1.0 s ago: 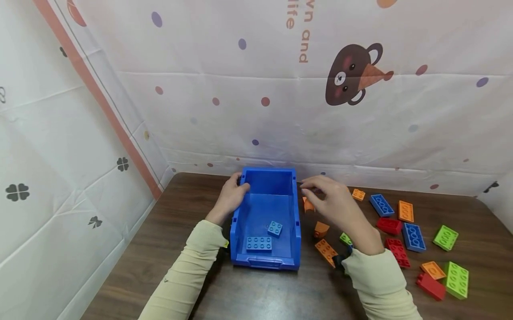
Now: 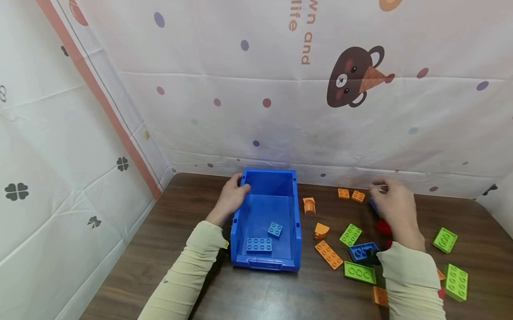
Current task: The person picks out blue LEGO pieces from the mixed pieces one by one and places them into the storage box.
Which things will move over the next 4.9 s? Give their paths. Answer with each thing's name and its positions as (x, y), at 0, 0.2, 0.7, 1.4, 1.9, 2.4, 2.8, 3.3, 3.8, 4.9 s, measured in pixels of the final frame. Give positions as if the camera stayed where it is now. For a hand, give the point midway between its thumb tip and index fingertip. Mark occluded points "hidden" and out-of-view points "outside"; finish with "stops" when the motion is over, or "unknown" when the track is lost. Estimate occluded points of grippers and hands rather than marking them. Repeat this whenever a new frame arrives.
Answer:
dark blue 2x4 LEGO brick: (374, 205) (374, 205) (378, 205) (378, 202) (378, 201) (368, 189) (347, 186) (320, 186) (302, 188) (268, 184)
right hand: (376, 186) (384, 189) (387, 201) (385, 206) (384, 203) (372, 190) (353, 185) (328, 182) (309, 186) (273, 188)

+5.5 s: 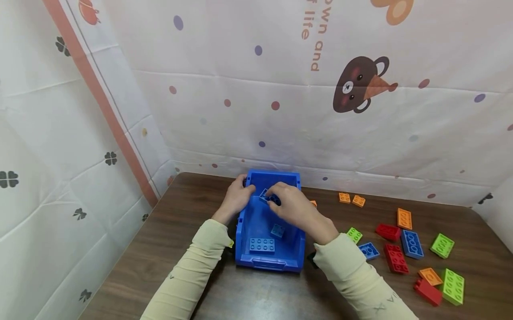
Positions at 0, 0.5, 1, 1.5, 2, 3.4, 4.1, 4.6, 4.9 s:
dark blue 2x4 LEGO brick: (269, 197) (264, 203) (260, 210) (261, 218) (261, 220) (263, 219) (267, 218) stops
right hand: (268, 202) (261, 209) (258, 217) (261, 222) (264, 223) (263, 219) (261, 211) (274, 209) (285, 208)

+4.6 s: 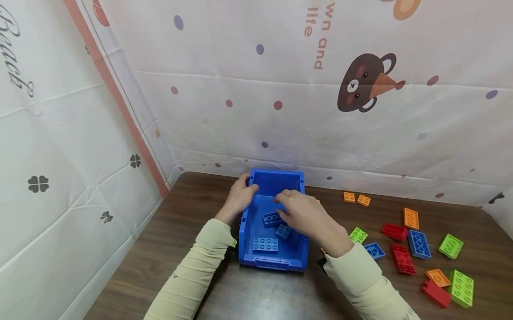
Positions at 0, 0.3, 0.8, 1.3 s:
right hand: (277, 210) (289, 209) (317, 204) (344, 204)

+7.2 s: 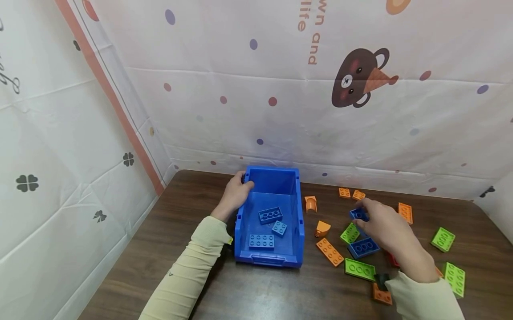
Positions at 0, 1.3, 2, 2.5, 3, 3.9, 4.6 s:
dark blue 2x4 LEGO brick: (360, 218) (327, 206) (303, 205) (286, 211) (274, 226) (271, 242) (270, 241)
right hand: (359, 217) (323, 208) (299, 208) (282, 216) (272, 232) (272, 250) (269, 244)

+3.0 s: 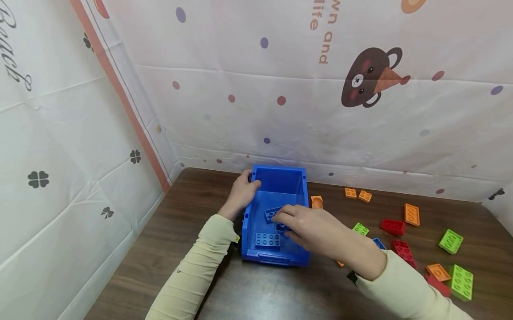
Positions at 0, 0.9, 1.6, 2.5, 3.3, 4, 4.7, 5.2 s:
dark blue 2x4 LEGO brick: (282, 226) (278, 241) (277, 240) (277, 244) (277, 244) (276, 244) (276, 244) (284, 243)
right hand: (280, 232) (279, 249) (276, 244) stops

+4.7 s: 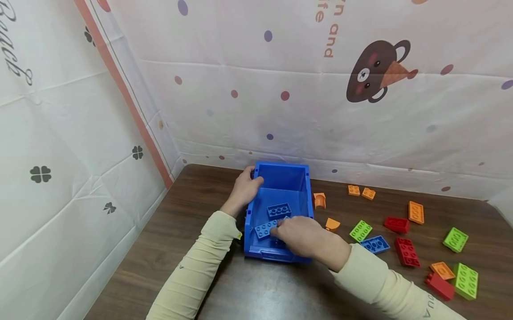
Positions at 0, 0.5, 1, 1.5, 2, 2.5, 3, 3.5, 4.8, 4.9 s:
right hand: (279, 243) (278, 244) (284, 240) (296, 233) (312, 224) (338, 223) (359, 233) (366, 244) (369, 252) (369, 252)

